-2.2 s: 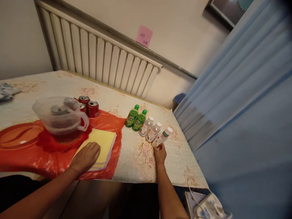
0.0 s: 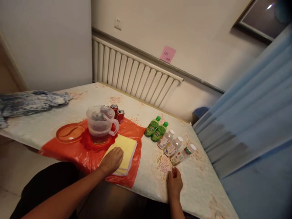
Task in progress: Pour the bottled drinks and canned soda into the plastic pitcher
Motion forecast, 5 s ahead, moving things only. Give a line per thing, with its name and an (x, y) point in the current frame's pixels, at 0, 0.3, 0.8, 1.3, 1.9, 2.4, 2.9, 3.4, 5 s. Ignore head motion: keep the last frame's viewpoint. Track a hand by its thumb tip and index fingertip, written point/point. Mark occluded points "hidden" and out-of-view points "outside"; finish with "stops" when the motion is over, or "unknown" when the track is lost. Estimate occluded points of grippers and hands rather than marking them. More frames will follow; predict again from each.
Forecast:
clear plastic pitcher: (101, 125) (101, 125) (101, 125) (101, 125) (101, 125) (101, 125) (101, 125) (101, 123) (112, 113)
red soda can: (120, 116) (120, 116) (120, 116) (120, 116) (125, 116) (127, 136) (122, 147) (118, 148) (116, 147)
left hand: (122, 155)/(122, 157) (121, 156)/(122, 158) (124, 150)/(125, 152) (121, 151)/(121, 150) (120, 152)/(122, 150) (123, 153)/(125, 136) (114, 158)/(123, 144) (108, 159)/(118, 145) (105, 158)/(116, 142)
right hand: (171, 171)/(174, 167) (166, 171)/(168, 169) (162, 163)/(166, 162) (122, 120)/(126, 111) (121, 118)/(125, 111) (127, 138)/(129, 125) (119, 136)/(124, 128) (115, 126)/(114, 126) (126, 104)/(134, 113)

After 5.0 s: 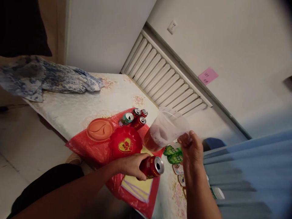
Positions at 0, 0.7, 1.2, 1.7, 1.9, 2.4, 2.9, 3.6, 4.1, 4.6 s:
clear plastic pitcher: (164, 130) (179, 154) (176, 155) (173, 156) stops
red soda can: (152, 167) (146, 145) (144, 142) stops
left hand: (144, 180)/(153, 161) (142, 155)/(145, 140) (140, 151)/(143, 136) stops
right hand: (190, 130)/(192, 142) (202, 147)/(206, 159) unknown

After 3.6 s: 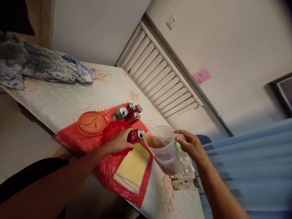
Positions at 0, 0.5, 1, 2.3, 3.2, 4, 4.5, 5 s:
clear plastic pitcher: (163, 149) (164, 149) (164, 149) (164, 150) hidden (157, 129) (135, 125) (134, 129)
red soda can: (136, 136) (136, 136) (136, 136) (135, 137) (136, 137) (139, 149) (141, 166) (143, 162)
left hand: (132, 145)/(135, 133) (132, 145)/(135, 133) (131, 145)/(136, 133) (132, 145)/(135, 134) (132, 146)/(135, 134) (131, 161)/(139, 144) (131, 181)/(143, 160) (135, 175)/(145, 156)

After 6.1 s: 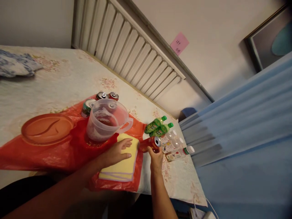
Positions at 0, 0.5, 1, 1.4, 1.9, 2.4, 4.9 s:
red soda can: (151, 145) (151, 136) (150, 135) stops
red soda can: (111, 108) (111, 108) (111, 108) (111, 108) (111, 108) (111, 108) (130, 111)
left hand: (131, 154)/(133, 141) (129, 157)/(132, 146) (128, 157)/(131, 146) (127, 158)/(130, 148) (126, 158)/(130, 149) stops
right hand: (148, 146)/(152, 144) (149, 136)/(152, 136) (146, 141)/(149, 138) (146, 140)/(148, 137) (146, 140)/(148, 137) (145, 139)/(148, 136) (126, 114)/(129, 108)

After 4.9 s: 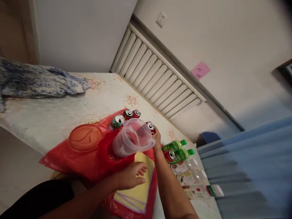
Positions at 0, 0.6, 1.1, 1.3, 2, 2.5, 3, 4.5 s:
clear plastic pitcher: (132, 138) (132, 138) (132, 138) (132, 138) (132, 138) (132, 138) (128, 136) (168, 171)
red soda can: (150, 128) (159, 164) (151, 170) (150, 171) (147, 173) (145, 176) (142, 183) (136, 150)
left hand: (144, 182)/(148, 172) (146, 182)/(149, 156) (144, 182)/(151, 162) (144, 181)/(150, 161) (140, 182)/(147, 164) (138, 191)/(147, 168) (132, 201)/(143, 175) (131, 161)/(136, 144)
right hand: (147, 131)/(151, 126) (158, 169)/(164, 154) (156, 177)/(160, 160) (159, 171)/(159, 167) (155, 172)/(157, 173) (157, 145)/(153, 142) (148, 134)/(150, 143) (186, 157)/(192, 168)

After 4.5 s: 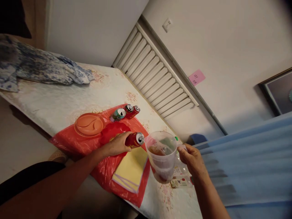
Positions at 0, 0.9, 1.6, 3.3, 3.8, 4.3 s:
right hand: (177, 146)/(181, 156) (173, 143)/(179, 151) (172, 141)/(179, 150) stops

